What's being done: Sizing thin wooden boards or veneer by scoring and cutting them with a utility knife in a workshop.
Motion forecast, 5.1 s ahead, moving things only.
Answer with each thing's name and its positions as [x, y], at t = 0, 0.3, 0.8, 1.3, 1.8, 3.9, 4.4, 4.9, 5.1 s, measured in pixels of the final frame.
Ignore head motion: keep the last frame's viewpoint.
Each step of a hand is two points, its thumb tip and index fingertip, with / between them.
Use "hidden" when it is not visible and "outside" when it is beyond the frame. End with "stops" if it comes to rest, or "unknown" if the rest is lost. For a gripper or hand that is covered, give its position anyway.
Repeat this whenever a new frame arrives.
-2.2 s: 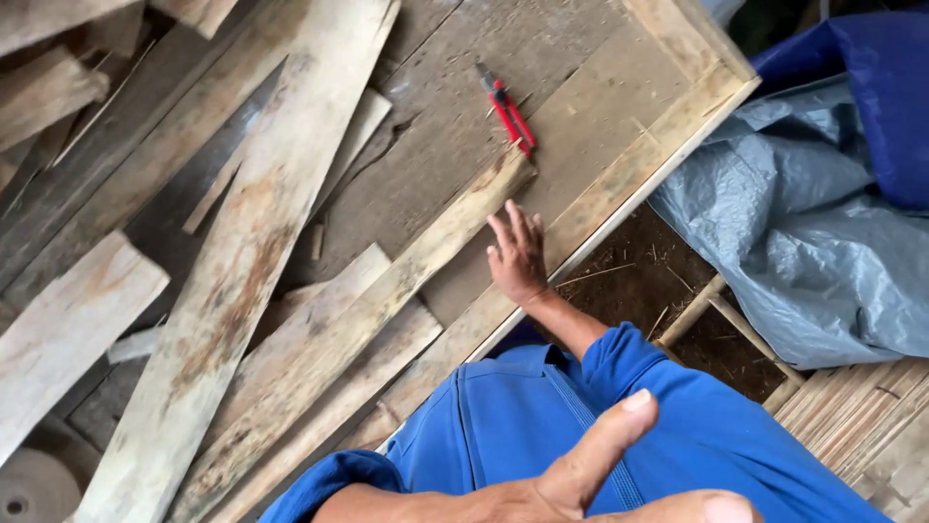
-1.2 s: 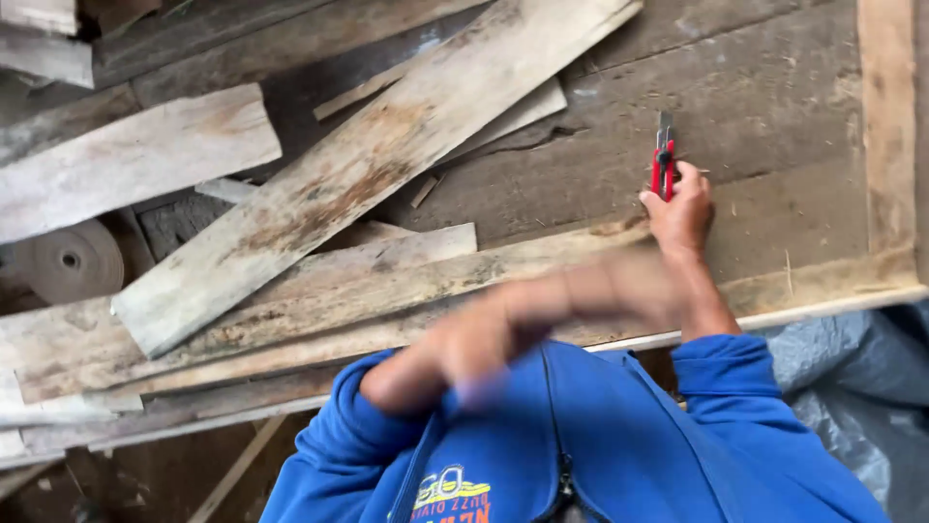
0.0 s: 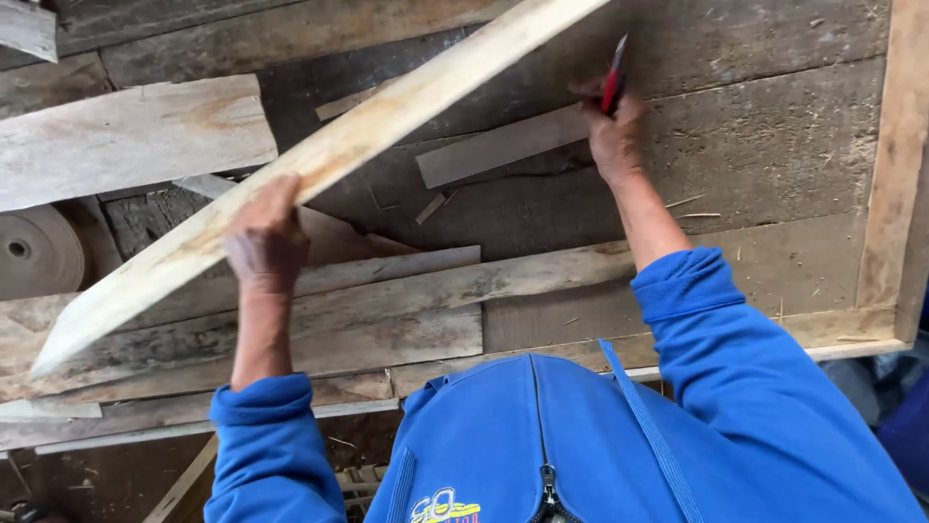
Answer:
red utility knife: [614, 81] [494, 87] [519, 179] [695, 181] [715, 177] hidden hidden [822, 218] [845, 171]
wide veneer board with rusty stain: [334, 153] [210, 147] [293, 151] [508, 167] [543, 136] hidden hidden [607, 133] [603, 115]
thin narrow wood strip: [348, 102] [420, 75] [448, 196] [505, 221] [505, 221] [505, 221] [503, 189] [495, 195] [495, 195]
short pale veneer offcut: [501, 145] [501, 145] [514, 193] [510, 246] stops
left hand: [282, 193]/[300, 176] [207, 167]/[204, 152] [248, 184]/[236, 154] [454, 145]/[456, 116] [498, 155]/[505, 147] [476, 166]/[456, 128] [429, 229]/[409, 219] [210, 138]/[226, 137] [248, 134]/[210, 126]
right hand: [581, 105]/[581, 88] [497, 78]/[488, 67] [506, 165]/[513, 156] [667, 165]/[668, 159] [701, 149]/[693, 152] unknown

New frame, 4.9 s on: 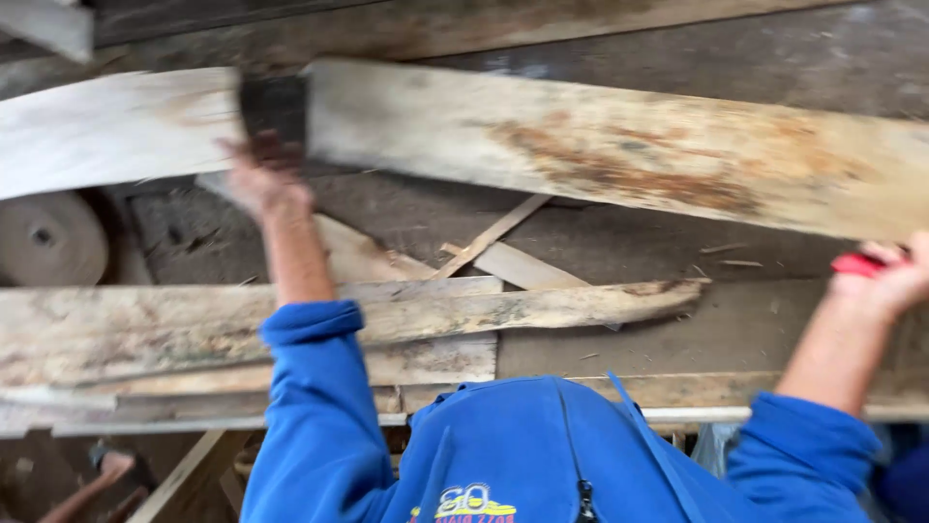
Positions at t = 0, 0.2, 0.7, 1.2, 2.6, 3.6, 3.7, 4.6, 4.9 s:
red utility knife: [862, 264] [898, 222] [793, 140] [805, 136] [769, 303] [821, 398] [868, 378] outside outside
wide veneer board with rusty stain: [639, 153] [633, 138] [537, 104] [543, 108] [515, 93] stops
left hand: [223, 140]/[240, 139] [262, 140]/[223, 130] [488, 165]/[454, 103] [545, 150]/[516, 89] [515, 319]/[493, 278] [513, 310]/[483, 263] [515, 309]/[479, 265] [924, 69]/outside [928, 76]/outside
right hand: [895, 236]/[909, 258] [851, 197]/[875, 207] [764, 126]/[757, 136] [780, 116]/[765, 132] [743, 302]/[758, 294] [810, 403]/[821, 389] [850, 395]/[860, 380] outside outside

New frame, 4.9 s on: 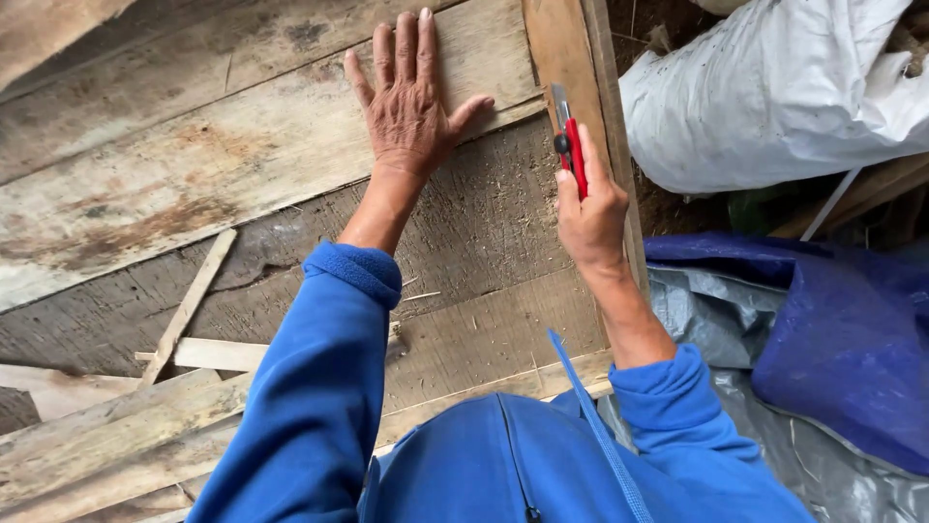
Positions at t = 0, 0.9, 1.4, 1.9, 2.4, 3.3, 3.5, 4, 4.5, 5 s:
red utility knife: [569, 145] [547, 133] [551, 141] [600, 192] [580, 211] [579, 203] [639, 211] [628, 221] [610, 236] [577, 265]
wide veneer board with rusty stain: [189, 182] [189, 182] [189, 182] [189, 182] [204, 182] [286, 192] [311, 185] [360, 199] [315, 314] [280, 151]
left hand: [493, 99]/[428, 18] [527, 95]/[463, 22] [526, 93]/[463, 25] [455, 84]/[400, 28] [447, 94]/[386, 50] [485, 105]/[463, 88] [516, 156]/[467, 79] [401, 252]/[407, 225] [414, 453]/[440, 453] [261, 358]/[319, 406]
right hand: [570, 174]/[585, 129] [557, 165]/[561, 119] [559, 181]/[564, 139] [586, 216]/[610, 177] [565, 233]/[578, 209] [572, 171]/[588, 174] [629, 169]/[625, 159] unknown

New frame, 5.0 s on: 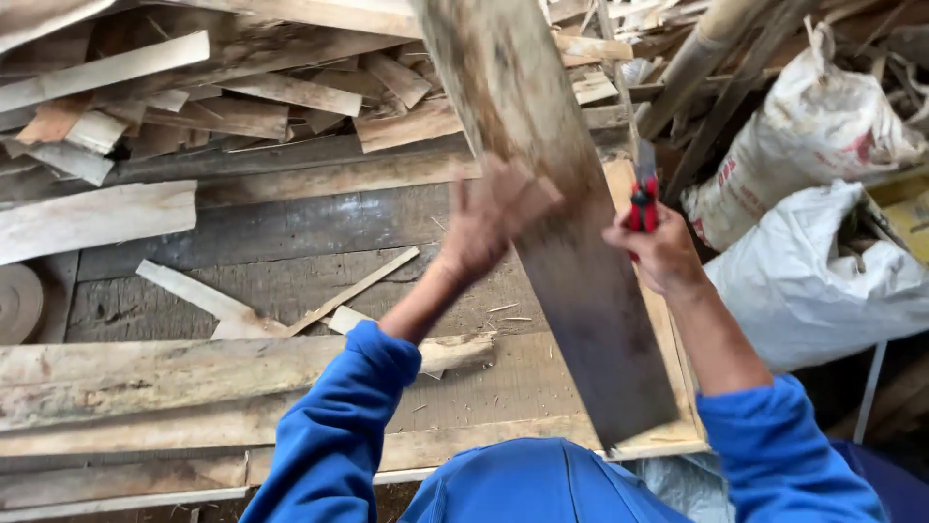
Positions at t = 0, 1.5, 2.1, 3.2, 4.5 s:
red utility knife: [643, 200] [629, 267] [603, 240] [597, 247] [596, 254]
wide veneer board with rusty stain: [530, 145] [397, 239] [410, 235] [410, 233] [400, 268]
left hand: [498, 207]/[540, 195] [460, 263]/[443, 206] [527, 247]/[512, 202] [578, 231]/[550, 193] [546, 237]/[541, 231]
right hand: [606, 234]/[621, 226] [611, 281]/[616, 273] [607, 259]/[610, 230] [602, 270]/[607, 242] [581, 268]/[595, 264]

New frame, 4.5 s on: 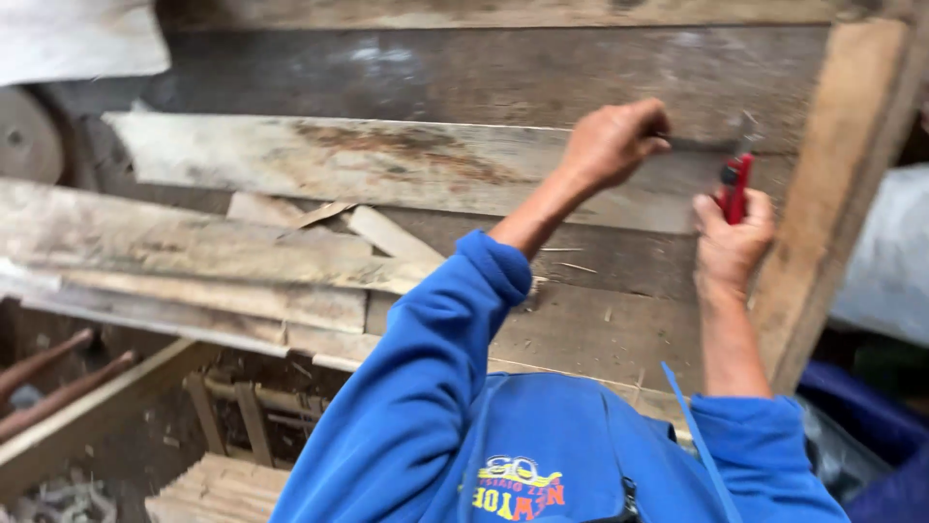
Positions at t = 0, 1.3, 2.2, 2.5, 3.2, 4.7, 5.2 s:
red utility knife: [736, 182] [800, 150] [800, 140] [796, 144] [857, 134] [845, 97] [837, 125]
wide veneer board with rusty stain: [428, 167] [463, 64] [502, 57] [510, 55] [580, 69] stops
left hand: [664, 146]/[660, 132] [576, 27]/[575, 23] [597, 142]/[600, 45] [599, 143]/[608, 42] [774, 105]/[775, 16] unknown
right hand: [701, 197]/[726, 198] [765, 169]/[788, 153] [752, 158]/[765, 156] [755, 160]/[768, 157] [844, 164]/[894, 121] [835, 136]/[873, 80] [826, 164]/[863, 108]

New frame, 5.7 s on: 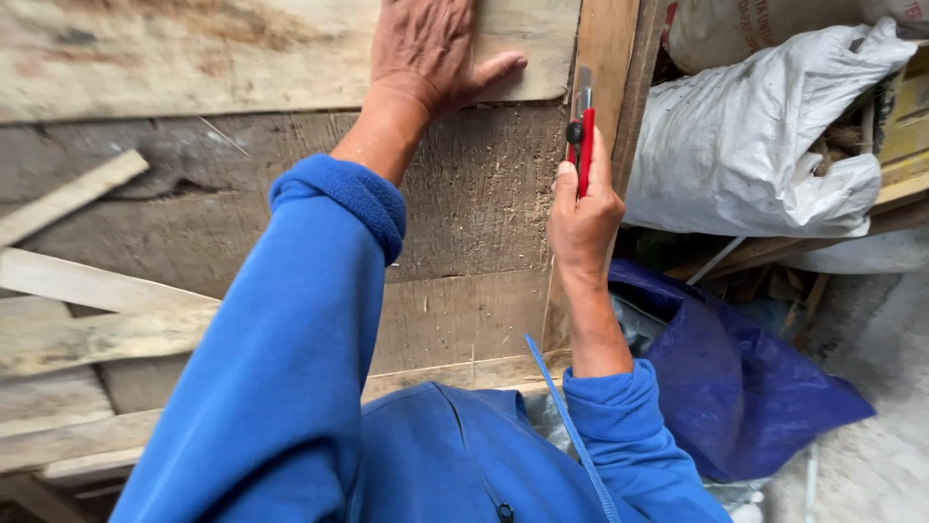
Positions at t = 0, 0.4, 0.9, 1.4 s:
red utility knife: [584, 138] [570, 136] [521, 181] [494, 127]
wide veneer board with rusty stain: [218, 51] [173, 45] [99, 145] [126, 136]
right hand: [569, 168]/[595, 127] [561, 166]/[587, 120] [519, 213]/[542, 168] [501, 166]/[513, 112]

